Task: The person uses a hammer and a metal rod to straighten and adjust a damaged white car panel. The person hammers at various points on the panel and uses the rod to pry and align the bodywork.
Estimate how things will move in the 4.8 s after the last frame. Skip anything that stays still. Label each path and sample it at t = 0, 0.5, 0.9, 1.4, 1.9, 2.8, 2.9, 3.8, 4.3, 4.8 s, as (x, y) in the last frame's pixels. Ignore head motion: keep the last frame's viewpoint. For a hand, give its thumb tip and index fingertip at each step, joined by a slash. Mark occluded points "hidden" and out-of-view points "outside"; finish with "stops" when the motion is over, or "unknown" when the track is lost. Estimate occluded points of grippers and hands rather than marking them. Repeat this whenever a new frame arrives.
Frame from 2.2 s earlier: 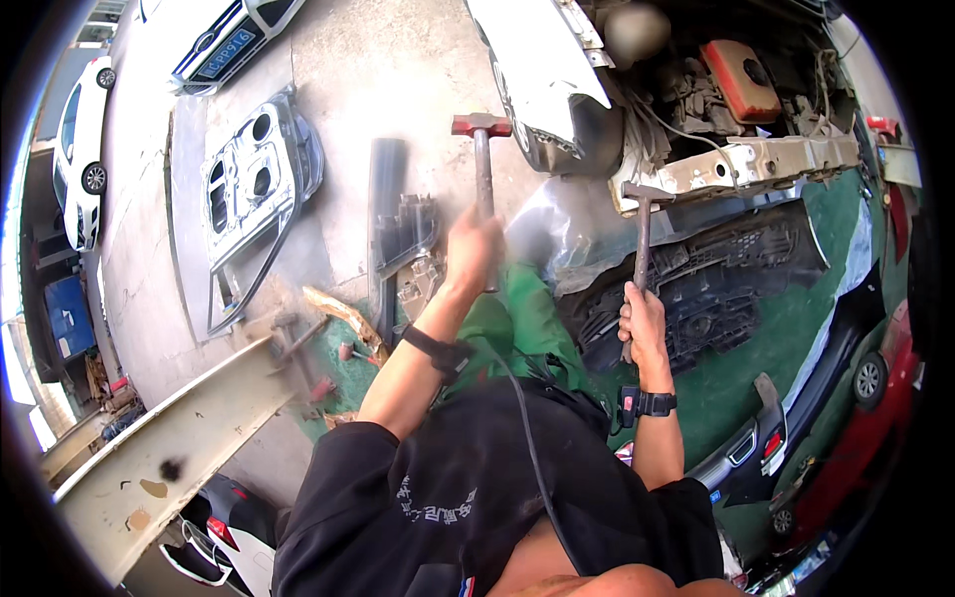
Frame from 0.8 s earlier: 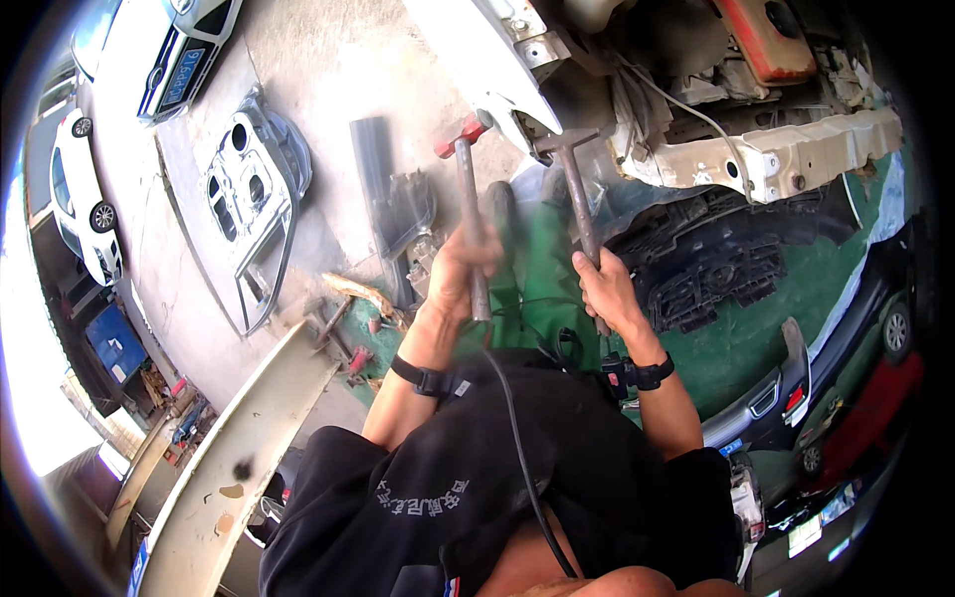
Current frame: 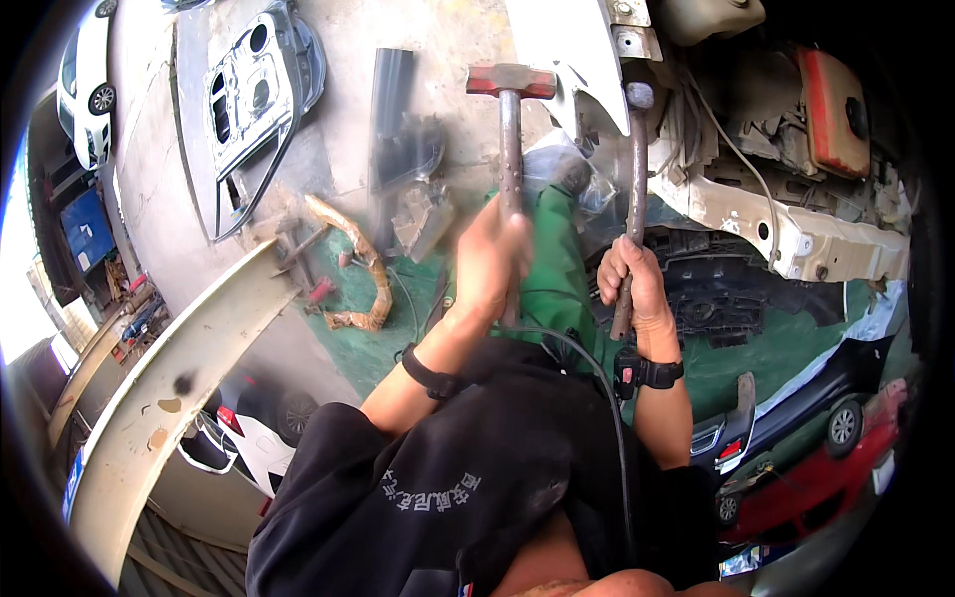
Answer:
red-headed sledge hammer: (510, 161) (521, 169) (521, 173) (530, 171) (539, 178) (551, 177) (545, 174) (544, 160) stops
gray metal body hammer: (637, 191) (626, 187) (628, 191) (645, 188) (649, 180) (642, 184) (637, 179) (643, 181) (640, 171) (636, 179)
left hand: (524, 221)/(527, 206) (544, 233)/(542, 218) (549, 232)/(543, 222) (563, 236)/(555, 219) (580, 247)/(563, 220) (595, 241)/(581, 220) (591, 240)/(575, 216) (589, 226)/(573, 204) (577, 213)/(565, 200) (576, 211)/(563, 197)
right hand: (624, 238)/(622, 262) (625, 210)/(622, 241) (620, 217)/(622, 246) (637, 211)/(639, 238) (637, 200)/(641, 227) (635, 221)/(648, 248) (634, 206)/(651, 235) (632, 212)/(644, 241) (629, 196)/(641, 224) (622, 206)/(638, 232)

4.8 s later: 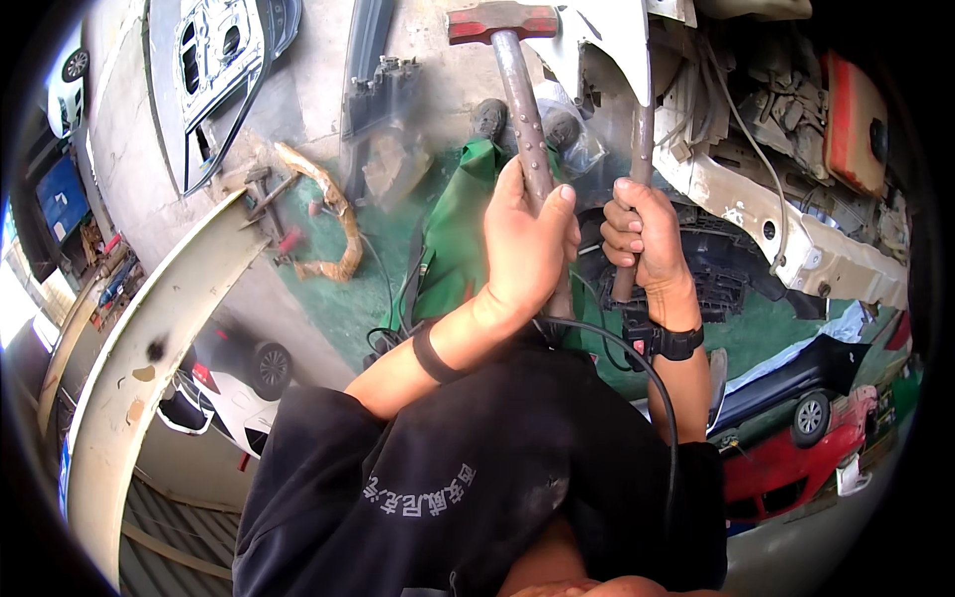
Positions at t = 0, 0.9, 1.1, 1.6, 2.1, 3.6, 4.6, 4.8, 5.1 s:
red-headed sledge hammer: (527, 122) (508, 121) (525, 119) (517, 120) (527, 127) (507, 149) (511, 150) (501, 144) (490, 149)
gray metal body hammer: (642, 152) (636, 148) (629, 153) (657, 144) (627, 149) (655, 157) (640, 164) (716, 155) (621, 159)
left hand: (570, 184)/(554, 165) (557, 182)/(543, 159) (568, 186)/(557, 166) (556, 185)/(548, 170) (580, 186)/(564, 166) (543, 180)/(539, 185) (536, 187)/(537, 183) (518, 185)/(519, 181) (501, 188)/(505, 189)
right hand: (622, 181)/(637, 212) (621, 179)/(639, 208) (614, 180)/(625, 207) (634, 184)/(642, 177) (622, 184)/(630, 169) (637, 200)/(645, 193) (626, 201)/(629, 207) (691, 182)/(689, 189) (626, 197)/(638, 196)

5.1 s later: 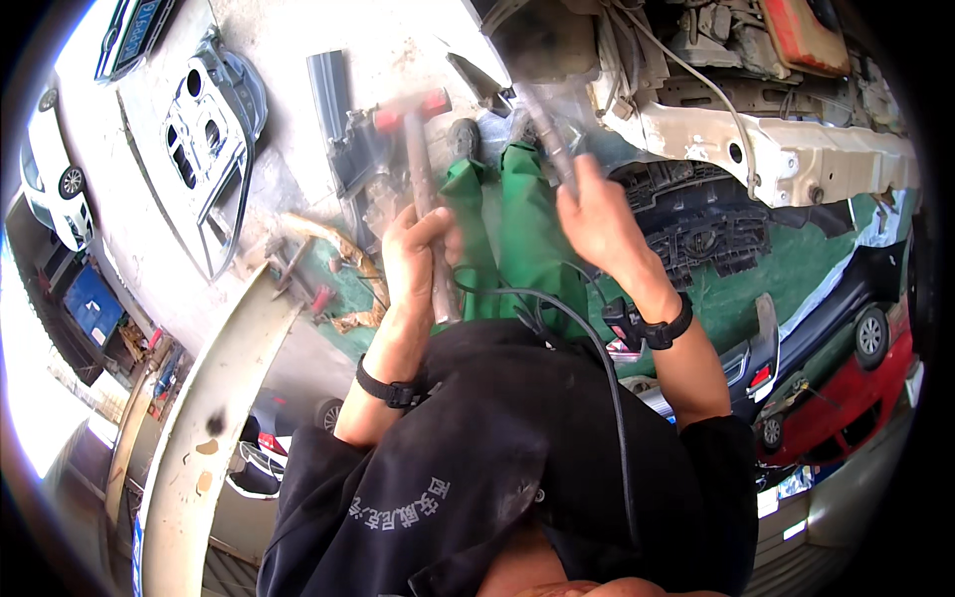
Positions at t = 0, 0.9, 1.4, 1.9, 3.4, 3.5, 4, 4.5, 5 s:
red-headed sledge hammer: (421, 179) (416, 202) (411, 201) (394, 209) (316, 256) (313, 254) (293, 250) (282, 246) (285, 246)
gray metal body hammer: (552, 142) (796, 115) (577, 131) (590, 160) (576, 131) (581, 137) (591, 147) (573, 166) (642, 149)
left hand: (440, 210)/(447, 209) (424, 228)/(431, 227) (419, 224)/(428, 219) (405, 228)/(416, 224) (302, 254)/(322, 245) (304, 255)/(318, 244) (284, 253)/(288, 255) (267, 249)/(279, 242) (269, 249)/(284, 240)
right hand: (568, 177)/(583, 171) (731, 118)/(724, 135) (576, 173)/(586, 178) (589, 195)/(593, 212) (574, 158)/(583, 171) (585, 170)/(594, 187) (580, 181)/(582, 192) (572, 194)/(576, 210) (617, 219)/(620, 217)

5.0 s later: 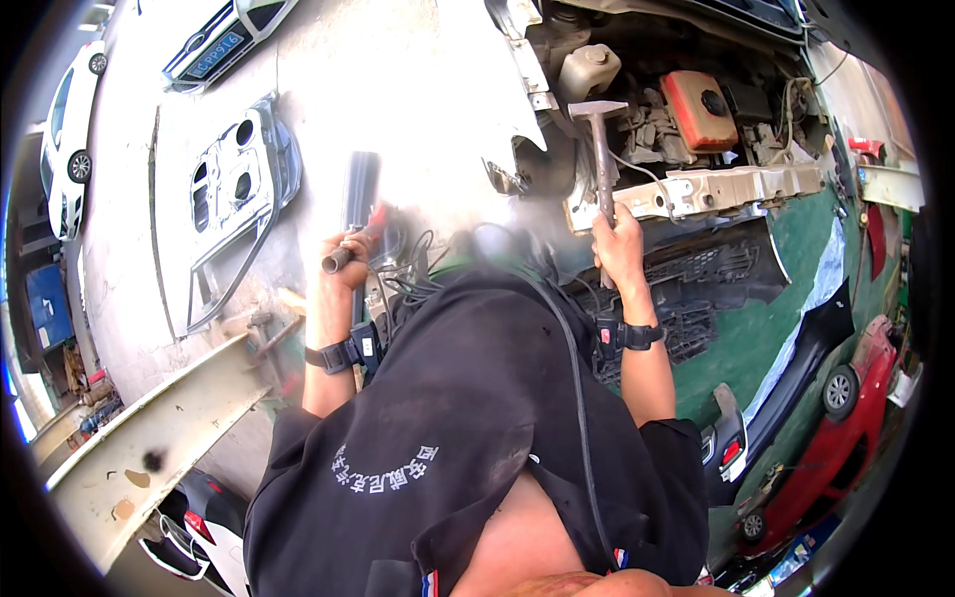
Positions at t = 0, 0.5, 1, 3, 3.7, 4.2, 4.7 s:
red-headed sledge hammer: (361, 236) (366, 243) (374, 245) (419, 242) (389, 269) (367, 292) (375, 293)
gray metal body hammer: (603, 176) (582, 165) (570, 159) hidden hidden hidden hidden
left hand: (349, 232)/(361, 232) (352, 236)/(366, 239) (358, 241)/(370, 242) (422, 243)/(425, 239) (382, 282)/(387, 276) (352, 304)/(361, 295) (362, 316)/(363, 316)
right hand: (594, 213)/(596, 218) (581, 196)/(584, 207) (575, 192)/(581, 203) (451, 476)/(450, 478) (460, 486)/(454, 486) (475, 492)/(468, 495) (524, 467)/(520, 474)

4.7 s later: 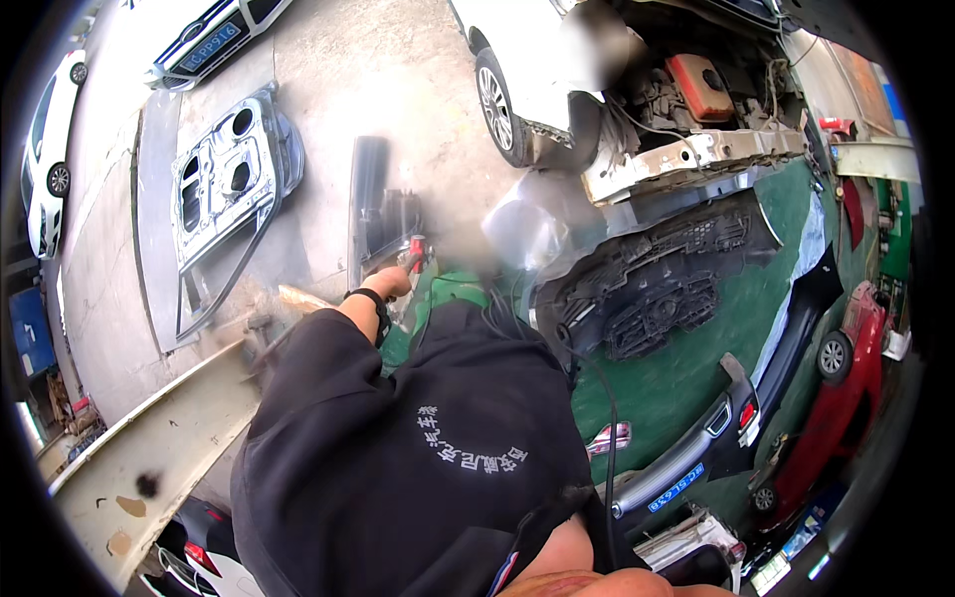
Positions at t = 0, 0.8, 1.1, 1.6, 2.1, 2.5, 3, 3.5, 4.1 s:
red-headed sledge hammer: (410, 261) (410, 364) (417, 331) (438, 277) (501, 379) (508, 420) (541, 410) (616, 382) (671, 387)
gray metal body hammer: hidden (573, 446) (564, 459) (550, 477) (538, 493) (568, 491) (603, 487) (638, 482) (714, 445)
left hand: (398, 287)/(396, 289) (407, 377)/(396, 383) (407, 348)/(402, 350) (424, 302)/(420, 298) (483, 389)/(474, 380) (497, 427)/(486, 426) (534, 420)/(523, 413) (608, 395)/(598, 389) (665, 399)/(657, 400)
right hand: (571, 438)/(569, 446) (587, 452)/(586, 450) (559, 475)/(557, 480) (516, 497)/(515, 502) (538, 501)/(537, 503) (570, 497)/(568, 500) (603, 490)/(599, 492) (636, 487)/(634, 487) (710, 452)/(709, 454)

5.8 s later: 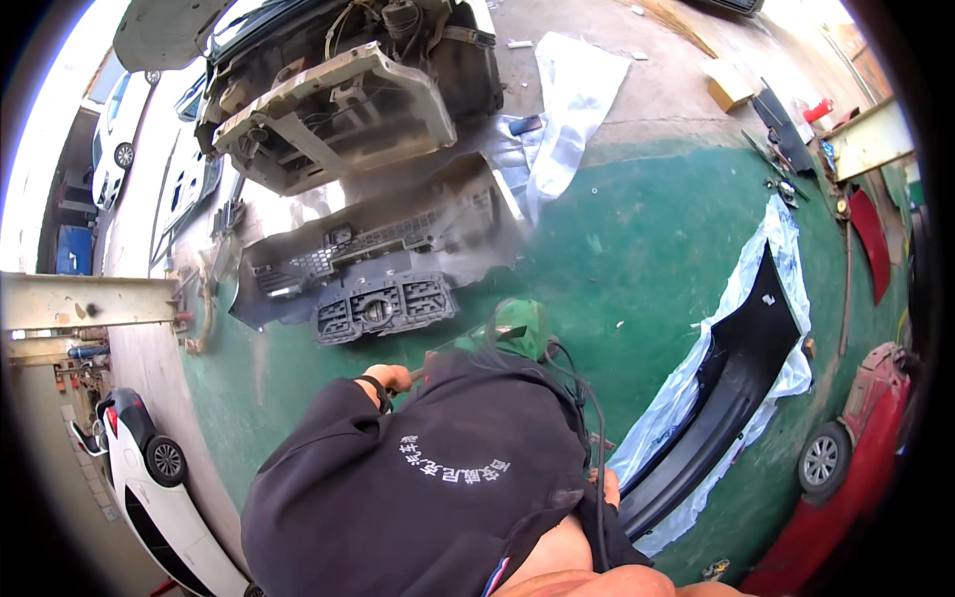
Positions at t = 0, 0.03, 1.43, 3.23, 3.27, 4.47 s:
red-headed sledge hammer: (418, 373) (422, 376) (538, 247) (669, 58) (670, 55) (696, 38)
gray metal body hammer: (600, 455) (606, 455) (688, 324) (690, 101) stops
left hand: (402, 386)/(398, 390) (406, 389)/(402, 394) (522, 294)/(504, 300) (669, 52)/(670, 57) (673, 51)/(675, 56) (674, 233)/(681, 235)
right hand: (601, 462)/(601, 469) (607, 460)/(606, 467) (723, 284)/(719, 290) (789, 185)/(789, 185) (789, 185)/(789, 185) (749, 93)/(751, 94)

